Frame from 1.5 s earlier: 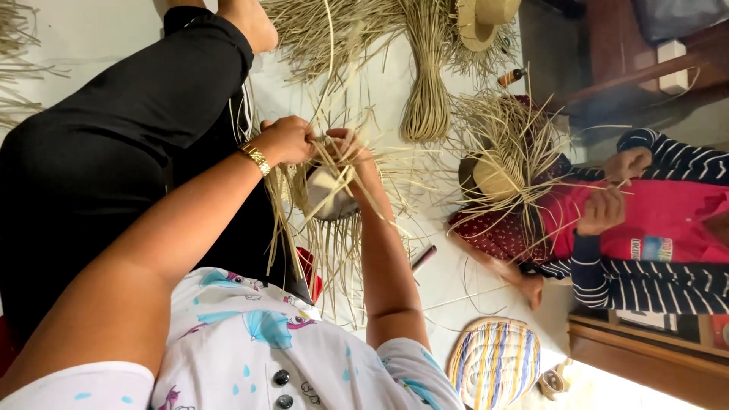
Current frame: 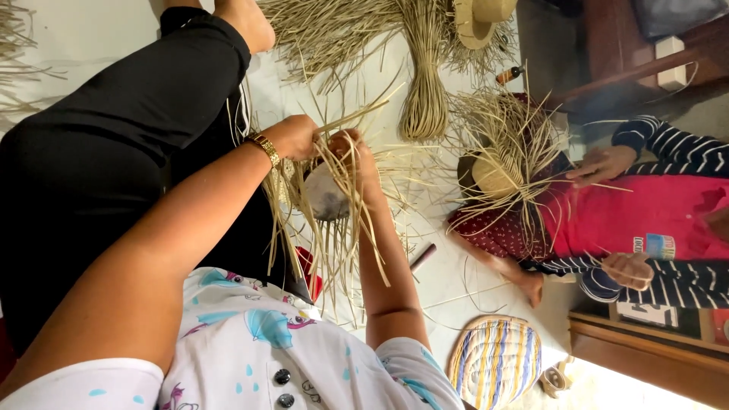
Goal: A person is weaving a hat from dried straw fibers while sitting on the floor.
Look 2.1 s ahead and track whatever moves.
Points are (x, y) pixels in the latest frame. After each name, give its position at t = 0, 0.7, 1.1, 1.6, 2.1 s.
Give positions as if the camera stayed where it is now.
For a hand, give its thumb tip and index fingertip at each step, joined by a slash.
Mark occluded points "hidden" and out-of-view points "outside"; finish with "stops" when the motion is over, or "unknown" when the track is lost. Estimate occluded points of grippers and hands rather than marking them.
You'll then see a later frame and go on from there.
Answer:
right hand: (324, 147)/(327, 138) (387, 181)/(350, 153) (342, 162)/(347, 162) (315, 167)/(320, 185) (335, 259)/(333, 261)

